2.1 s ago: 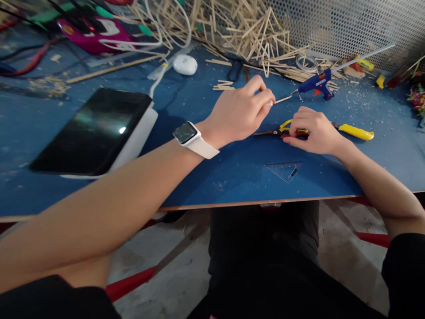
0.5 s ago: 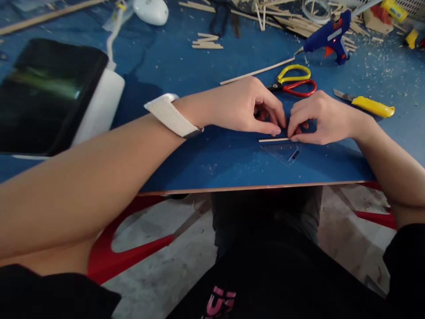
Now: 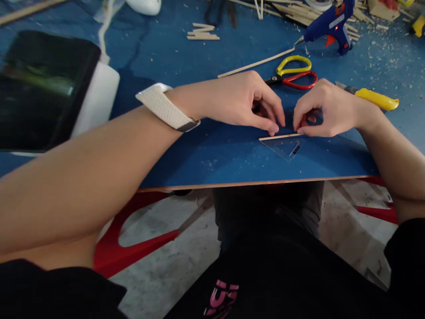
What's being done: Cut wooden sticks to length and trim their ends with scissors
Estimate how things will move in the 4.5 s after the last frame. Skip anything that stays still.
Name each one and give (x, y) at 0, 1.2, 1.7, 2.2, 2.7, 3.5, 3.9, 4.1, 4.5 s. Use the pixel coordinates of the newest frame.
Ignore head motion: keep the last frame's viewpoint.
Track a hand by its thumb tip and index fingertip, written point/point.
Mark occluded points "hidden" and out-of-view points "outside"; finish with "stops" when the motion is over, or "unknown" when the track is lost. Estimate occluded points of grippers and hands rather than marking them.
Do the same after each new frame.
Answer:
short wooden stick: (282, 136) (283, 138) (283, 137) (283, 137) (285, 137) (292, 137) stops
yellow utility knife: (369, 96) (369, 96) (369, 96) (369, 96) (369, 96) (369, 96) (371, 79) (372, 71) (306, 42)
left hand: (283, 136)/(284, 130) (281, 143)/(279, 136) (278, 141)/(279, 136) (276, 139)/(278, 135) (280, 141)/(279, 142) (278, 138)/(279, 145) stops
right hand: (296, 138)/(297, 136) (297, 138)/(302, 138) (294, 141)/(300, 136) (301, 133)/(300, 136) (299, 136)/(301, 137) (343, 97)/(341, 87) unknown

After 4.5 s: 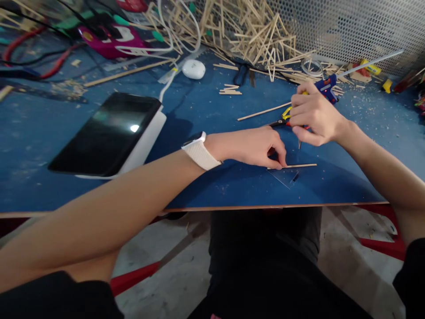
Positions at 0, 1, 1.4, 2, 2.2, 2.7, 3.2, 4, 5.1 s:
yellow utility knife: (302, 120) (290, 133) (288, 133) (290, 133) (290, 133) (291, 133) (290, 133) (291, 132) (289, 129)
right hand: (292, 132)/(305, 134) (277, 152)/(290, 142) (278, 141)/(290, 143) (279, 140)/(289, 142) (279, 140)/(290, 141) (282, 136)/(289, 140) (282, 138)/(290, 140) (283, 136)/(288, 139) (277, 133)/(283, 139)

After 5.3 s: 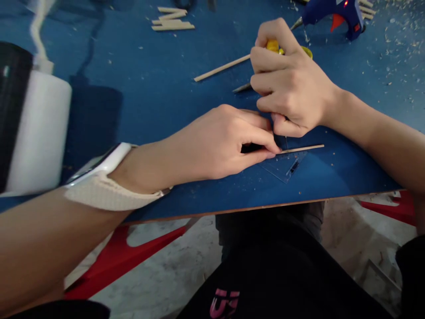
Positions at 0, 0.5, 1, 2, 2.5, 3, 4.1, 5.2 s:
short wooden stick: (292, 151) (291, 150) (291, 149) (291, 150) (292, 150) (293, 151) hidden outside
scissors with red and yellow handles: (247, 87) (247, 87) (247, 87) (247, 87) (247, 87) (247, 87) (272, 76) (286, 53)
yellow utility knife: (280, 93) (282, 92) (280, 95) (283, 94) (283, 99) hidden (378, 97) (378, 97)
left hand: (276, 145)/(280, 155) (278, 145)/(281, 159) (279, 147)/(288, 163) (279, 149)/(288, 165) (279, 147)/(286, 160) (277, 149)/(280, 159) unknown
right hand: (263, 107)/(279, 114) (268, 100)/(284, 109) (267, 106)/(284, 114) (268, 108)/(281, 116) (270, 111)/(282, 117) unknown

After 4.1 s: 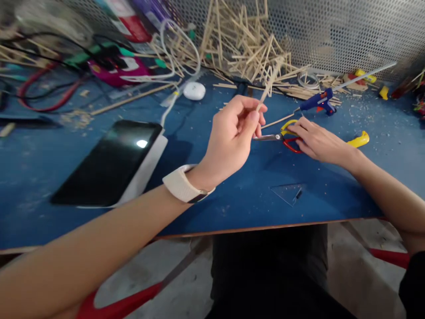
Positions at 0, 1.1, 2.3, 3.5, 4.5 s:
short wooden stick: (267, 90) (283, 105) (282, 109) stops
scissors with red and yellow handles: (282, 136) (292, 131) (288, 135) stops
left hand: (267, 109)/(268, 115) (273, 123)/(277, 128) (277, 129)/(278, 133) (278, 132)/(281, 138) (278, 128)/(278, 140)
right hand: (300, 140)/(284, 132) (289, 140)/(283, 141) (288, 150)/(285, 146) (289, 149)/(285, 149) (285, 149)/(288, 151)

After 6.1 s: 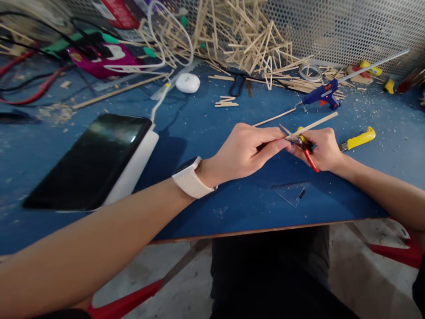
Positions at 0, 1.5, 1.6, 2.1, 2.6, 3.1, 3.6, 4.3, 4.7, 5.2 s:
short wooden stick: (309, 127) (308, 129) (308, 129) (307, 128) (306, 128) (306, 125) (309, 125) (305, 119) stops
left hand: (289, 140)/(287, 151) (299, 144)/(287, 164) (298, 147)/(285, 163) (289, 145)/(283, 159) (286, 142)/(276, 158) (294, 142)/(285, 155) (300, 145)/(284, 159) (292, 138)/(283, 152) (295, 141)/(285, 155) (283, 131)/(279, 145)
right hand: (281, 151)/(308, 151) (280, 159)/(297, 156) (281, 157)/(297, 155) (281, 152)/(297, 153) (277, 155)/(300, 154) (278, 151)/(298, 153) (279, 153)/(302, 152) (279, 148)/(299, 152) (278, 148)/(300, 152) (280, 143)/(303, 150)

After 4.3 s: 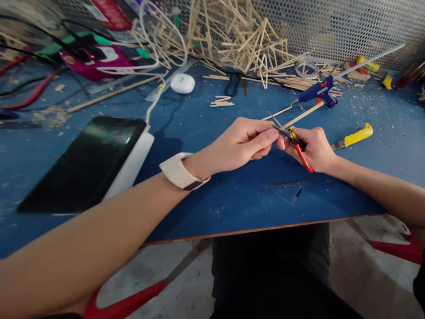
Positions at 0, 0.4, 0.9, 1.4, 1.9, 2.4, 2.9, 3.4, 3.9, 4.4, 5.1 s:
short wooden stick: (299, 117) (301, 117) (300, 114) (299, 114) (301, 113) (300, 113) (299, 111) (299, 108) (303, 108) (302, 114) (250, 65)
scissors with red and yellow handles: (292, 139) (293, 138) (293, 136) (293, 138) (294, 137) (294, 137) (294, 137) (294, 137) (296, 139) (296, 141) (305, 135)
left hand: (287, 136)/(279, 150) (289, 139)/(280, 153) (278, 130)/(274, 144) (285, 128)/(280, 151) (284, 155)/(287, 149) (276, 130)/(279, 145) (281, 124)/(280, 147) (276, 129)/(272, 146) (286, 131)/(283, 156) (286, 142)/(273, 171) (255, 91)/(264, 115)
right hand: (274, 147)/(296, 150) (274, 147)/(297, 150) (275, 142)/(300, 148) (273, 146)/(297, 149) (274, 145)/(298, 149) (274, 145)/(297, 149) (275, 144)/(298, 149) (274, 144)/(297, 150) (275, 147)/(298, 150) (276, 151)/(299, 150) (287, 139)/(300, 135)

